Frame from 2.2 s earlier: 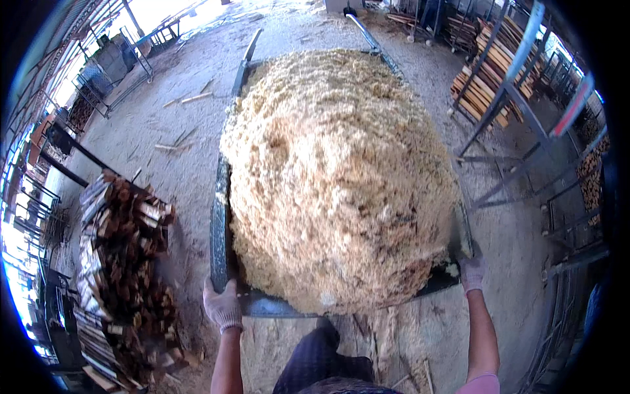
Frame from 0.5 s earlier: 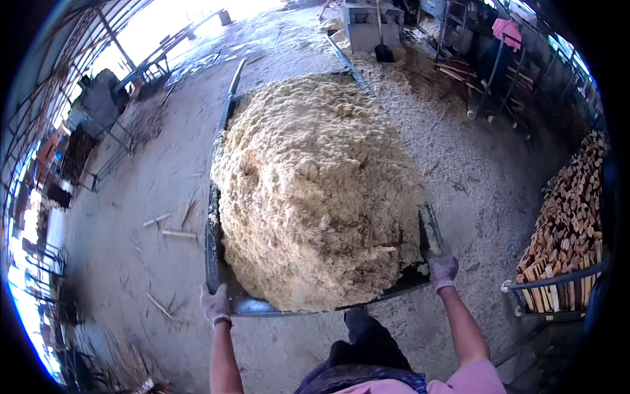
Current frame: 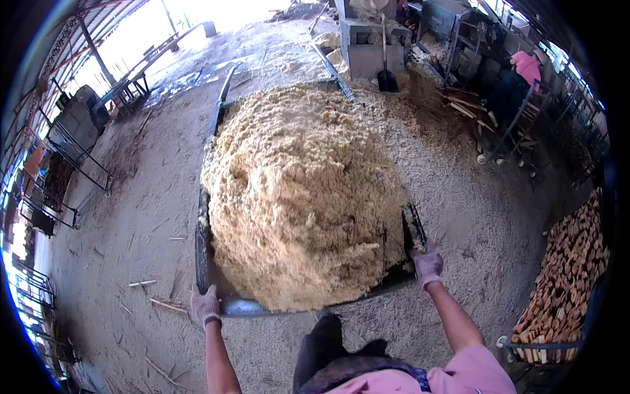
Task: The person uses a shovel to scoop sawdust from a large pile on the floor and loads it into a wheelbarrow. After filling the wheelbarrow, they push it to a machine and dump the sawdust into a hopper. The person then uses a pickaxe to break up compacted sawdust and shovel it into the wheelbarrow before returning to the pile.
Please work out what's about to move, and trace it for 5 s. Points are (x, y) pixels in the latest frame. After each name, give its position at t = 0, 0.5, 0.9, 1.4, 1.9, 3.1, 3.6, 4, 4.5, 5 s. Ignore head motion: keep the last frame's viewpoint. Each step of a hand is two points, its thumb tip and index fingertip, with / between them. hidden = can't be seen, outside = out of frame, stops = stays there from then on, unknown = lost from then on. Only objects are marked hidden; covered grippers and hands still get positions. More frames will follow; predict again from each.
two-wheeled metal wheelbarrow: (303, 202) (304, 203) (311, 205) (305, 197) (304, 191) (266, 190) (272, 173) (260, 178) (204, 173) (175, 152)
left hand: (214, 288)/(198, 284) (212, 281)/(199, 278) (215, 279)/(201, 276) (216, 275)/(203, 273) (219, 273)/(207, 270) (248, 300)/(253, 298) (315, 270)/(318, 265) (253, 249)/(259, 247) (253, 235)/(255, 234) (177, 277)/(185, 271)
right hand: (412, 253)/(424, 243) (409, 253)/(425, 243) (412, 250)/(427, 243) (405, 247)/(422, 238) (401, 239)/(413, 230) (386, 203)/(402, 202) (325, 250)/(321, 254) (336, 253)/(336, 253) (289, 269)/(292, 266) outside

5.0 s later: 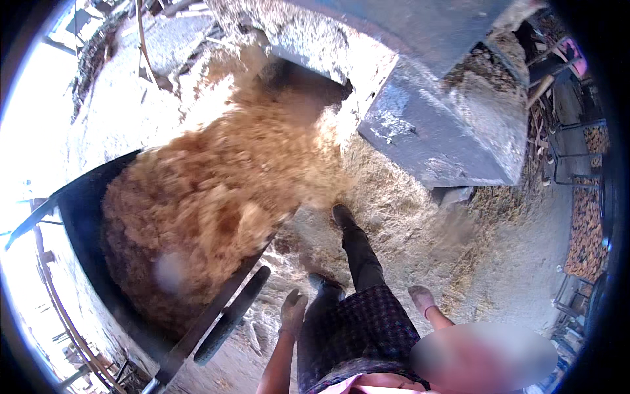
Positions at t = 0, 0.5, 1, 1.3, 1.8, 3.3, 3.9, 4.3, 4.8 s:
left hand: (306, 298)/(296, 290) (283, 368)/(279, 364) (291, 376)/(285, 370) (269, 372)/(263, 365) outside outside (134, 353)/(137, 349) (108, 277)/(114, 274) (108, 260)/(113, 267)
right hand: (408, 293)/(409, 289) (409, 282)/(411, 283) (406, 294)/(409, 291) (407, 301)/(409, 301) (338, 305)/(342, 300) (189, 347)/(205, 345) (187, 341)/(196, 341) (186, 347)/(191, 347) (208, 354)/(208, 347)

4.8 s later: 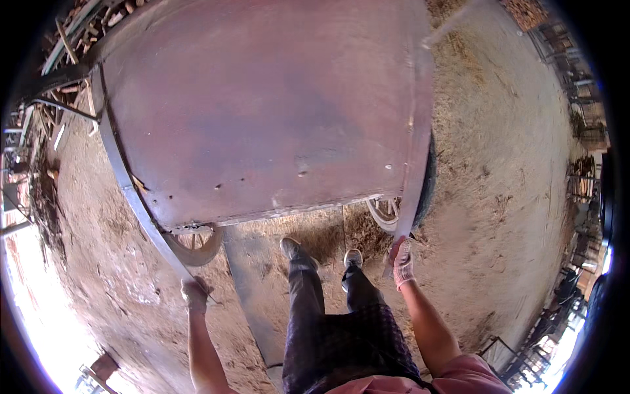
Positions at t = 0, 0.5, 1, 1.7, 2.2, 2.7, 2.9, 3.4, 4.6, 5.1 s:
two-wheeled metal wheelbarrow: (271, 113) (275, 113) (271, 111) (256, 8) outside (247, 1) (244, 6) (257, 16) (256, 32) (243, 24)
left hand: (185, 275)/(197, 279) (212, 290)/(218, 295) (212, 296)/(221, 302) (142, 262)/(164, 279) (56, 194)/(80, 209) (36, 173)/(61, 165) (39, 170)/(65, 159) (31, 150)/(51, 145) (16, 145)/(38, 136) unknown
right hand: (403, 242)/(391, 243) (420, 240)/(410, 248) (410, 251)/(404, 256) (462, 195)/(445, 199) (519, 75)/(508, 119) (521, 37)/(495, 41) (520, 37)/(499, 48) (525, 92)/(494, 99) (543, 134)/(513, 134) (534, 12)/outside

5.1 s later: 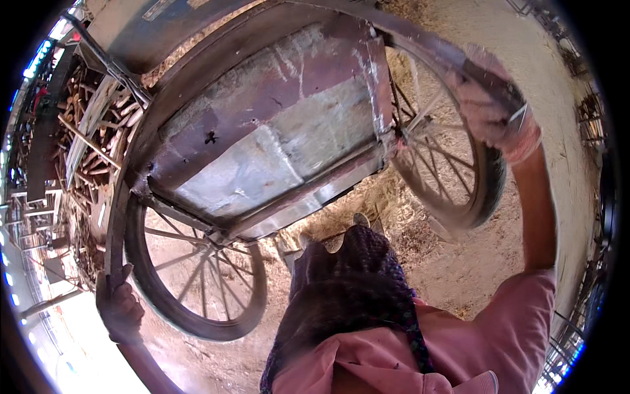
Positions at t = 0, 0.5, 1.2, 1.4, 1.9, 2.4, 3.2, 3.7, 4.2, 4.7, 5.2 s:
two-wheeled metal wheelbarrow: (261, 128) (260, 138) (268, 132) (262, 122) (236, 124) (204, 102) (197, 100) stops
left hand: (101, 275)/(130, 266) (102, 282)/(129, 268) (123, 292)/(148, 300) (132, 302)/(153, 320) (188, 341)/(210, 353) (178, 329)/(196, 337) (544, 170)/(515, 197) (491, 45)/(479, 76) outside outside outside
right hand: (487, 61)/(447, 70) (465, 45)/(442, 65) (472, 66)/(470, 97) (467, 72)/(459, 103) (466, 168)/(471, 191) (426, 59)/(439, 89) unknown

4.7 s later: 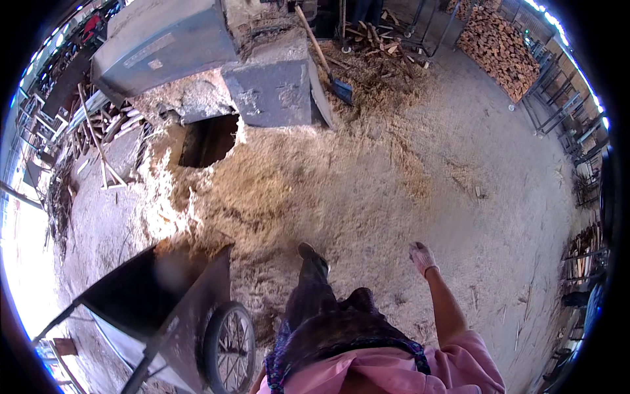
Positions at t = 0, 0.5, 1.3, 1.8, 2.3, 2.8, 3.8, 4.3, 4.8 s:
wooden-handled shovel: (323, 59) (323, 59) (331, 54) (324, 61) (346, 84) (340, 114) (261, 202) (255, 191) (262, 159)
left hand: (275, 337)/(277, 341) (246, 230)/(251, 235) (282, 182)/(288, 190) (295, 190)/(302, 197) (264, 157)/(267, 165) (250, 153)/(254, 155) (187, 200)/(191, 201) (199, 181)/(200, 182) (207, 148)/(210, 150)
right hand: (407, 249)/(406, 251) (364, 175)/(367, 181) (301, 24)/(310, 22) (296, 22)/(302, 17) (320, 37)/(323, 38) (289, 61)/(290, 58) (167, 92)/(170, 96) (181, 99)/(179, 96) (192, 70)/(195, 68)

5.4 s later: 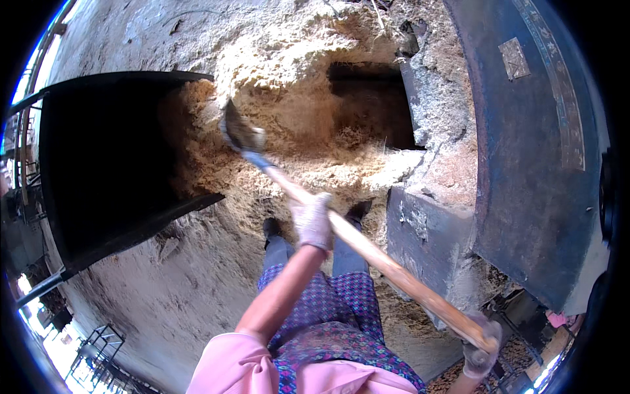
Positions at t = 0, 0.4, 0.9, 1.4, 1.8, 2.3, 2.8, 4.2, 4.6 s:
wooden-handled shovel: (330, 219) (276, 145) (326, 154) (364, 171) (251, 171) (229, 153) (313, 167) (317, 192) (323, 203)
left hand: (324, 193)/(310, 191) (268, 120)/(256, 119) (322, 144)/(320, 147) (382, 181)/(378, 185) (269, 167)/(268, 172) (225, 137)/(220, 143) (339, 172)/(327, 174) (346, 189)/(336, 190) (359, 207)/(345, 207)
right hand: (480, 354)/(479, 329) (316, 220)/(322, 212) (370, 238)/(373, 239) (407, 303)/(412, 292) (355, 273)/(355, 260) (283, 190)/(288, 192) (403, 263)/(410, 252) (414, 296)/(421, 284) (425, 347)/(437, 322)

